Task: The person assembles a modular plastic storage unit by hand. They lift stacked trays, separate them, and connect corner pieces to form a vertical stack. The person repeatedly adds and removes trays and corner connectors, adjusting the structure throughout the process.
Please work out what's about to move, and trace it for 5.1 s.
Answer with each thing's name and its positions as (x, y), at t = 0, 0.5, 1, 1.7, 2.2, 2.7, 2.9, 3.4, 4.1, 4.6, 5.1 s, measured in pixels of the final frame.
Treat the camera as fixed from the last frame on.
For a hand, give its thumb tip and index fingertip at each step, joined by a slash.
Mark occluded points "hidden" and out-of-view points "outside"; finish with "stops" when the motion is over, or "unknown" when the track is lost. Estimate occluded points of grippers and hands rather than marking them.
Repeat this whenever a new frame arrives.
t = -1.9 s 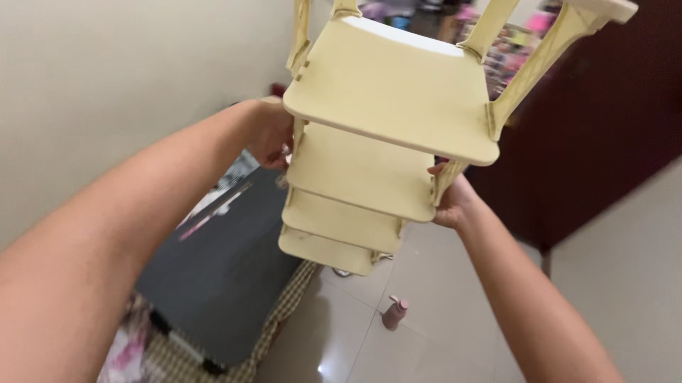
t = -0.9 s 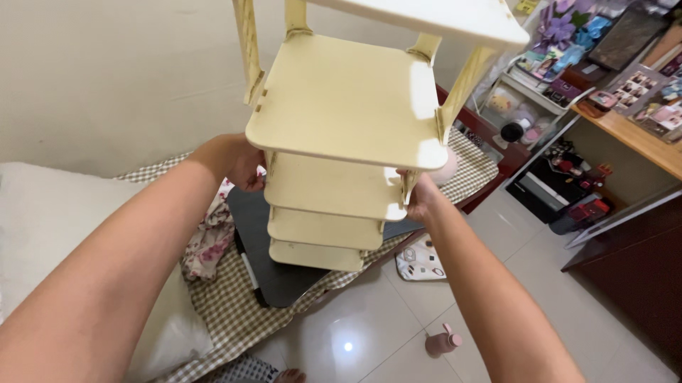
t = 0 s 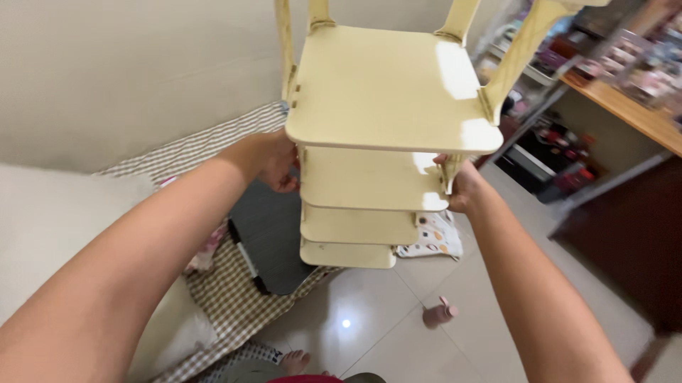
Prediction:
cream plastic tiered shelf rack: (378, 144) (468, 185) (457, 221) (465, 274) (461, 266) (459, 260) stops
cream plastic pronged connector post: (285, 48) (385, 85) hidden hidden hidden hidden hidden hidden hidden hidden hidden
cream plastic pronged connector post: (319, 13) (420, 52) hidden hidden hidden hidden hidden hidden hidden hidden hidden
left hand: (311, 131)/(314, 166) (395, 158)/(393, 201) (404, 227)/(404, 243) (423, 246)/(424, 254) (428, 242)/(426, 248) (424, 182)/(425, 165) (418, 162)/(416, 146) (407, 70)/(413, 47) outside outside outside
right hand: (437, 159)/(424, 165) (534, 212)/(506, 219) (482, 261)/(473, 262) (492, 307)/(488, 309) (497, 298)/(495, 300) (507, 245)/(522, 231) (490, 200)/(497, 181) (473, 98)/(476, 79) (487, 13)/outside outside (400, 5)/outside

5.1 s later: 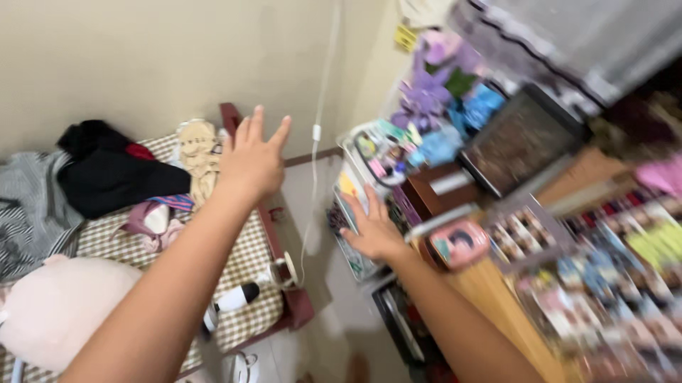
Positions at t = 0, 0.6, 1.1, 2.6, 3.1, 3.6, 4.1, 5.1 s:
left hand: (278, 160)/(286, 118) (274, 130)/(258, 104) (262, 139)/(243, 120) unknown
right hand: (347, 232)/(349, 193) (314, 135)/(328, 109) (308, 144)/(311, 143) outside outside outside outside outside

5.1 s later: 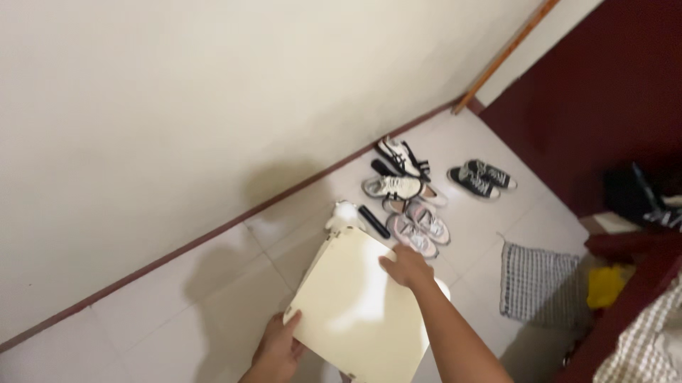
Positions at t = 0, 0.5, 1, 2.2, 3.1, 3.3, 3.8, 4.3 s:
cream plastic tiered shelf rack: (362, 309) (355, 296) (367, 294) hidden outside outside hidden hidden
left hand: (296, 314)/(297, 314) (293, 306)/(293, 311) (287, 223)/(312, 245) unknown
right hand: (380, 261)/(392, 251) (392, 264)/(398, 268) (453, 280)/(439, 287) unknown

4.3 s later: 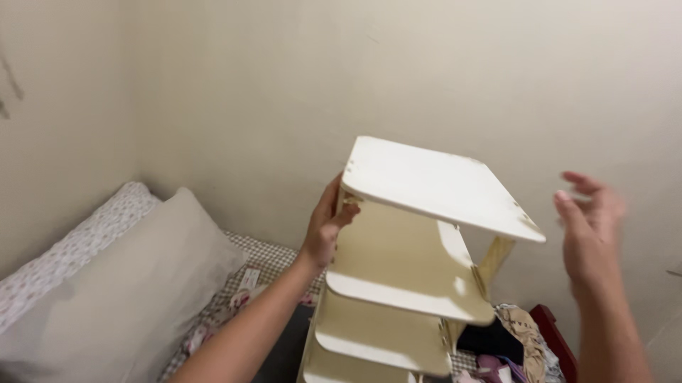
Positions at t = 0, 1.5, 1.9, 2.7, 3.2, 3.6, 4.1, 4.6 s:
cream plastic tiered shelf rack: (410, 271) (393, 304) (387, 297) (380, 322) stops
cream plastic pronged connector post: (339, 229) (336, 246) (301, 225) (272, 367) outside outside stops
cream plastic pronged connector post: hidden (368, 202) (361, 202) (354, 212) stops
left hand: (356, 200)/(348, 170) (343, 251)/(364, 233) (316, 210)/(337, 230) (290, 360)/(278, 371) outside (264, 374)/(273, 363) (288, 282)/(294, 279) (305, 227)/(304, 199)
right hand: (557, 194)/(562, 179) (351, 230)/(356, 213) (334, 237)/(345, 215) (236, 371)/(261, 353) outside outside/(272, 382) outside/(301, 363) (282, 293)/(276, 277)

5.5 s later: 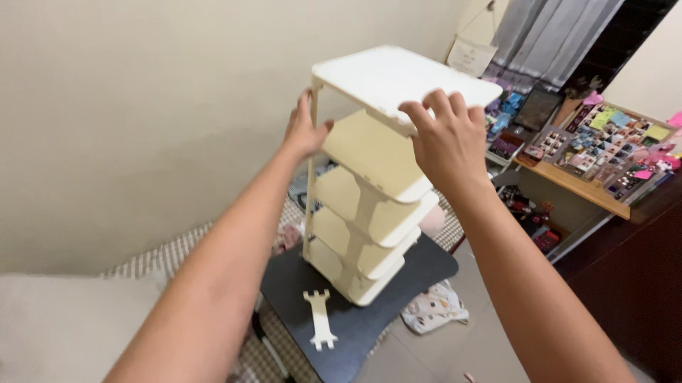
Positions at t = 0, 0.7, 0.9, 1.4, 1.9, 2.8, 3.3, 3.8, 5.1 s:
cream plastic tiered shelf rack: (373, 181) (380, 184) (378, 180) (381, 187) (379, 184) (376, 194) (404, 192) (414, 197) (407, 194)
cream plastic pronged connector post: (314, 109) (322, 116) (323, 117) (328, 123) (329, 120) (332, 127) (369, 142) (394, 149) (379, 139)
left hand: (332, 126)/(306, 92) (336, 101)/(324, 96) (338, 100)/(328, 96) (337, 102)/(334, 99) (338, 101)/(333, 100) (334, 125)/(329, 104) (385, 134)/(368, 122) (412, 136)/(400, 119) (383, 129)/(379, 114)
right hand: (422, 129)/(405, 114) (468, 135)/(439, 117) (469, 146)/(439, 122) (389, 139)/(392, 108) (372, 126)/(379, 101) (361, 102)/(346, 85) (398, 120)/(393, 103) (414, 130)/(396, 103) (403, 118)/(361, 99)

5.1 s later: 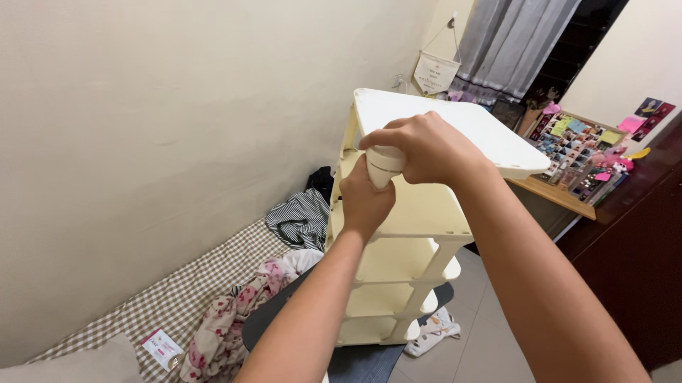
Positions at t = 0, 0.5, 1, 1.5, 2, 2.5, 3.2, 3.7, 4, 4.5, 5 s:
cream plastic tiered shelf rack: (405, 229) (406, 228) (407, 225) (407, 222) (411, 222) (414, 220) (408, 217) (386, 225) (361, 241) (373, 245) (395, 219)
cream plastic pronged connector post: (378, 181) (378, 180) (378, 182) (380, 179) (386, 189) (383, 183) (361, 199) (294, 355) (292, 351) (296, 340) (296, 340)
left hand: (387, 175)/(380, 158) (386, 175)/(381, 157) (387, 183)/(383, 167) (395, 182)/(385, 163) (406, 188)/(395, 177) (390, 185)/(390, 178) (368, 198)/(362, 185) (302, 340)/(278, 340) (293, 344)/(282, 332) (288, 294)/(278, 280) (341, 187)/(342, 194)
right hand: (413, 165)/(365, 147) (412, 160)/(363, 147) (424, 135)/(378, 120) (421, 158)/(377, 129) (374, 242)/(392, 196) (374, 242)/(381, 212) (366, 239)/(376, 218) (369, 235)/(374, 216) (368, 236)/(372, 220) (365, 242)/(374, 219) (347, 236)/(368, 212)

